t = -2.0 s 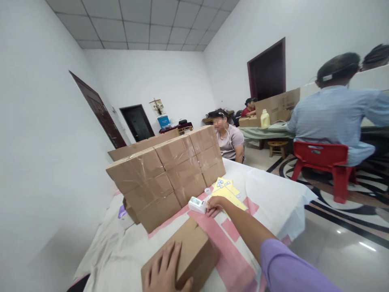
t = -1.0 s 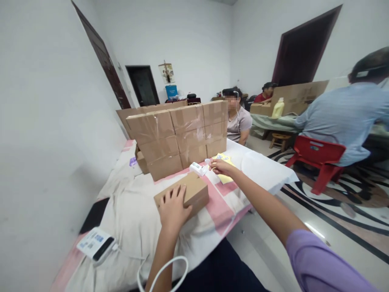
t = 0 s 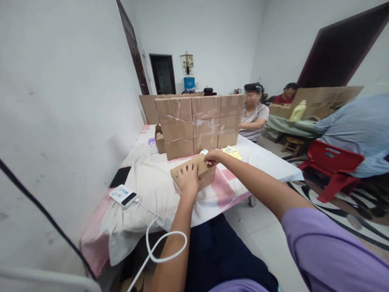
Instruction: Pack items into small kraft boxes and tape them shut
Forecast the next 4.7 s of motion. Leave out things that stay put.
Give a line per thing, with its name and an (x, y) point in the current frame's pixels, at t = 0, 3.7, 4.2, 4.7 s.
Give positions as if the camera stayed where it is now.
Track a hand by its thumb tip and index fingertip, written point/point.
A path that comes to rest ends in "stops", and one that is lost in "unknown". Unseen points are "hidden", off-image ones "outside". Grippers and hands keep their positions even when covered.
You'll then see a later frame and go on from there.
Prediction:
small white label sticker: (205, 157) (213, 169) stops
right hand: (202, 164)/(204, 162) (214, 169)/(214, 171) (214, 168)/(213, 172) (217, 167)/(216, 170)

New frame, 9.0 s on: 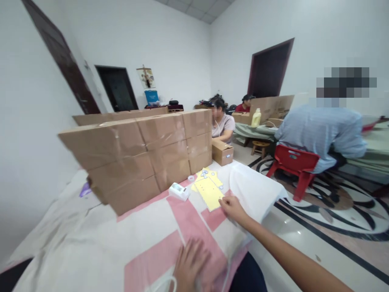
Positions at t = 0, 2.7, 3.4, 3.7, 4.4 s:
small open kraft box: hidden hidden (172, 268) outside outside
purple tissue pack: (86, 190) (187, 260) (154, 223) (159, 227) (172, 240)
right hand: (220, 200)/(229, 207) outside/(193, 223) (157, 253)/(125, 214) (162, 257)/(121, 240) (178, 250)/(164, 256)

